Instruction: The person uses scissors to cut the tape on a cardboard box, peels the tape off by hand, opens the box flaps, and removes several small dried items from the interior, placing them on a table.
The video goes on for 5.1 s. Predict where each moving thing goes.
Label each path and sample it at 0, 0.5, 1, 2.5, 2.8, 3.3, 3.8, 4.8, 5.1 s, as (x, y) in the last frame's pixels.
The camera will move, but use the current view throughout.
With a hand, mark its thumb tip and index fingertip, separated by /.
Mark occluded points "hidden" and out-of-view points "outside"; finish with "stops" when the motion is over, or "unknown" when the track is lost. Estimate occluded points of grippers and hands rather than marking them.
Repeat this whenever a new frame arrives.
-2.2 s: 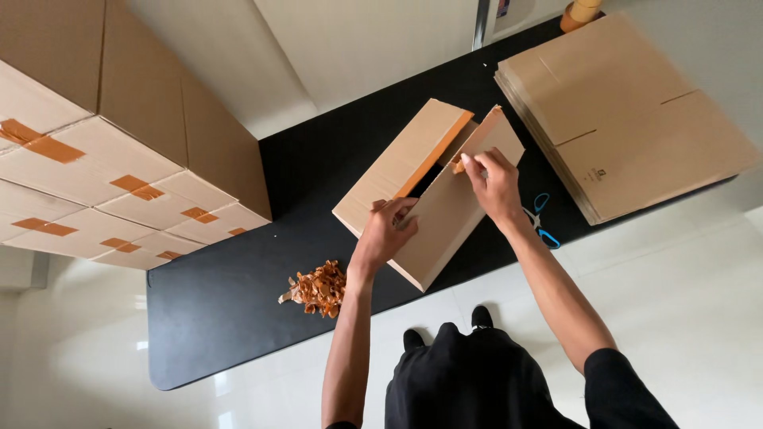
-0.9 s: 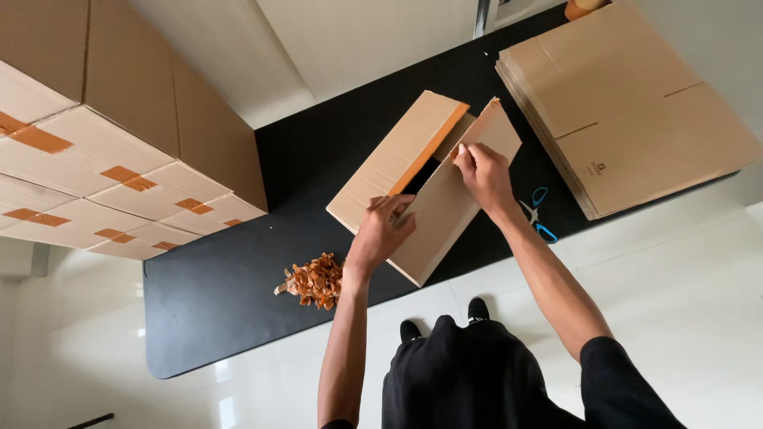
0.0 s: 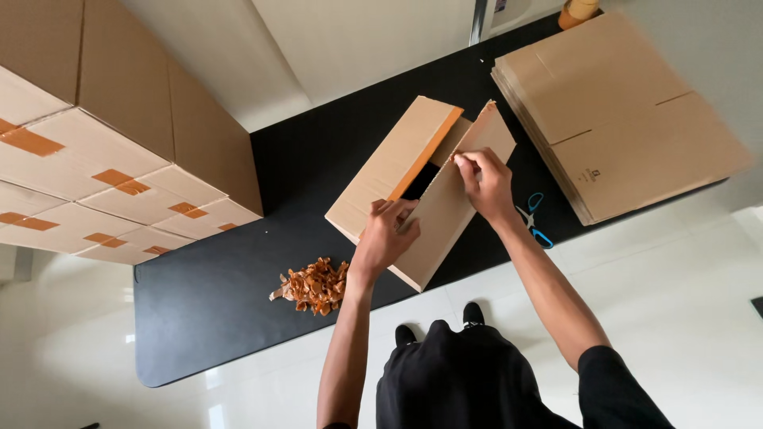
cardboard box with cut flaps: (421, 192) (415, 193) (414, 199) (416, 202) (415, 205) stops
strip of brown packing tape: (459, 154) (481, 137) (486, 126) (446, 169) (456, 161) (462, 160) (456, 167) (459, 171) (462, 173)
left hand: (413, 228)/(413, 212) (418, 225)/(418, 212) (401, 231)/(399, 217) (439, 187)/(430, 175) (437, 197)/(426, 177) (435, 206)/(426, 183) (435, 208)/(427, 185) (444, 207)/(432, 194) (446, 205)/(430, 196)
right hand: (453, 160)/(450, 153) (487, 126)/(478, 145) (508, 111)/(499, 130) (444, 191)/(442, 182) (449, 181)/(442, 177) (461, 173)/(460, 166) (454, 171)/(464, 179) (451, 185)/(455, 169) (462, 183)/(461, 173)

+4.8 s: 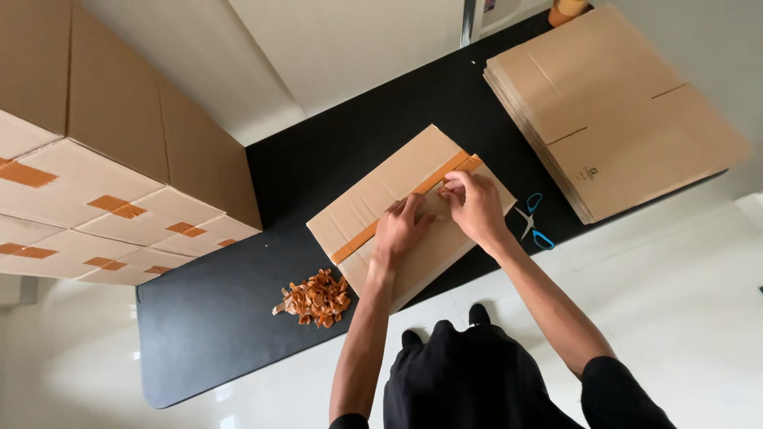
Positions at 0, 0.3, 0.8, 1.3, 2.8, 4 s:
strip of brown packing tape: (452, 179) (455, 180) (478, 163) (466, 169) (437, 189) (392, 203)
left hand: (439, 215)/(426, 203) (441, 213)/(425, 205) (439, 214)/(422, 206) (439, 215)/(422, 206) (429, 213)/(426, 210) (381, 219)/(385, 225)
right hand: (445, 193)/(448, 177) (457, 190)/(455, 180) (492, 159)/(494, 155) (465, 184)/(462, 171) (430, 194)/(447, 179) (393, 220)/(397, 212)

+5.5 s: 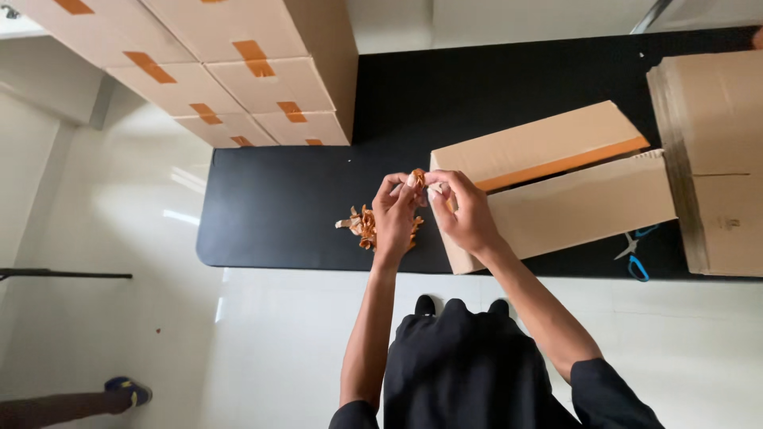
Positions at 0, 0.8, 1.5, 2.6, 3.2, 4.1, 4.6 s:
cardboard box with cut flaps: (548, 185) (548, 185) (548, 185) (548, 185) (548, 185) (527, 192) (517, 184)
strip of brown packing tape: (417, 179) (383, 233) (381, 232) (371, 227) hidden hidden hidden
left hand: (412, 182)/(410, 180) (379, 240)/(379, 236) (384, 240)/(383, 231) (375, 231)/(372, 229) (379, 222)/(377, 221) (555, 279)/(586, 240) (537, 235)/(560, 231)
right hand: (433, 195)/(420, 189) (385, 234)/(392, 225) (387, 239)/(386, 219) (377, 245)/(376, 237) (437, 213)/(435, 203) (583, 160)/(598, 132) (559, 150)/(558, 117)

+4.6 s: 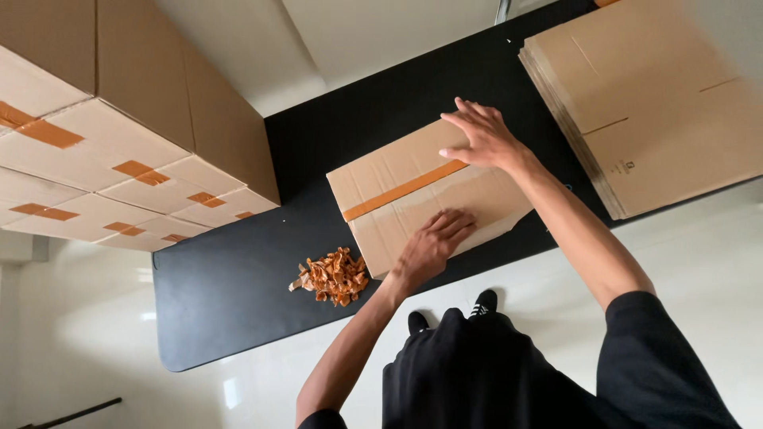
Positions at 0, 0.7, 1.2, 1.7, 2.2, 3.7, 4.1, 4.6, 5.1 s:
cardboard box with cut flaps: (427, 194) (430, 152) (448, 151) (449, 163) (441, 161) (430, 174) (432, 176) (429, 178) (425, 181)
left hand: (455, 238)/(473, 228) (417, 225)/(418, 176) (419, 222)/(405, 163) (380, 210)/(382, 201) (394, 239)/(378, 205) (433, 245)/(425, 222) (420, 236)/(424, 231) (420, 235)/(425, 228) (419, 236)/(423, 234)
right hand: (450, 152)/(441, 122) (507, 147)/(500, 135) (482, 211)/(503, 178) (421, 243)/(439, 221) (401, 230)/(391, 197) (403, 238)/(400, 235) (409, 233)/(406, 230) (398, 237)/(396, 237) (397, 237)/(395, 241)

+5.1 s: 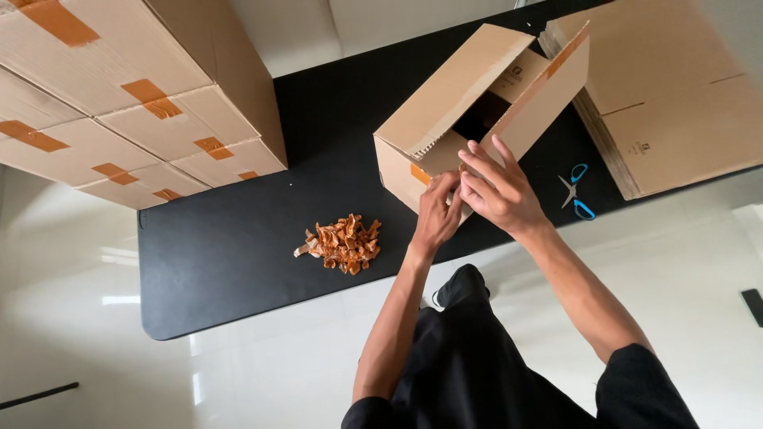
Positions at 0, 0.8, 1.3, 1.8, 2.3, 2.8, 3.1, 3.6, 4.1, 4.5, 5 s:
cardboard box with cut flaps: (482, 120) (482, 121) (480, 121) (479, 123) (479, 127) (481, 134) stops
strip of brown packing tape: (526, 95) (470, 161) (463, 164) (463, 159) (493, 139) (485, 149) (486, 155) (479, 143) (481, 151) (475, 154) (476, 144)
left hand: (468, 181)/(470, 181) (467, 184)/(466, 187) (467, 184)/(466, 183) (465, 177)/(460, 182) (454, 169)/(450, 185) (440, 172)/(442, 180) (461, 167)/(462, 140) (472, 155)/(482, 149) (468, 153)/(478, 154) (463, 153)/(480, 148) (471, 151)/(471, 128)
right hand: (462, 165)/(460, 169) (469, 172)/(471, 168) (461, 163)/(459, 163) (466, 151)/(464, 152) (512, 136)/(518, 135) (511, 141)/(512, 139) (500, 153)/(497, 152) (477, 185)/(479, 179) (493, 146)/(487, 146) (470, 158)/(477, 146) (488, 142)/(491, 138)

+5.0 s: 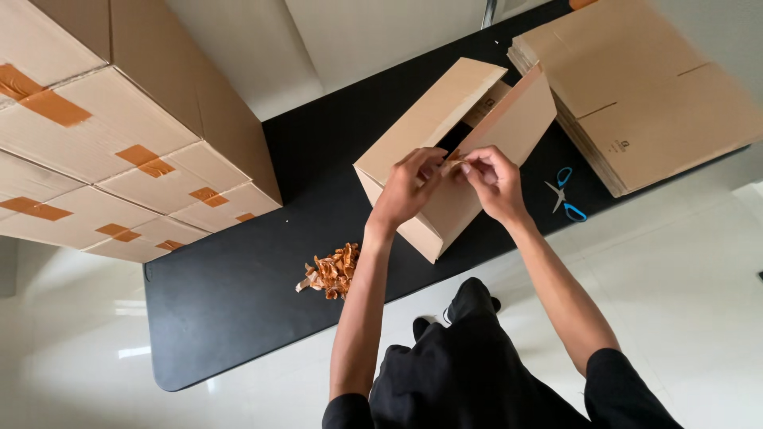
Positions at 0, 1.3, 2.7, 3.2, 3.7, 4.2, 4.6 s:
cardboard box with cut flaps: (455, 155) (455, 154) (464, 161) (463, 164) (469, 170) stops
strip of brown packing tape: (452, 164) (460, 163) (467, 163) (490, 153) (503, 146) (495, 152) (504, 149)
left hand: (446, 172)/(444, 151) (444, 190)/(450, 184) (438, 198)/(442, 185) (441, 199)/(438, 170) (436, 202)/(439, 179) (439, 197)/(438, 183) (443, 199)/(443, 184)
right hand: (462, 162)/(465, 158) (468, 159)/(472, 158) (463, 180)/(453, 172) (487, 158)/(490, 150) (516, 153)/(513, 154) (502, 163)/(487, 145) (484, 164)/(498, 157)

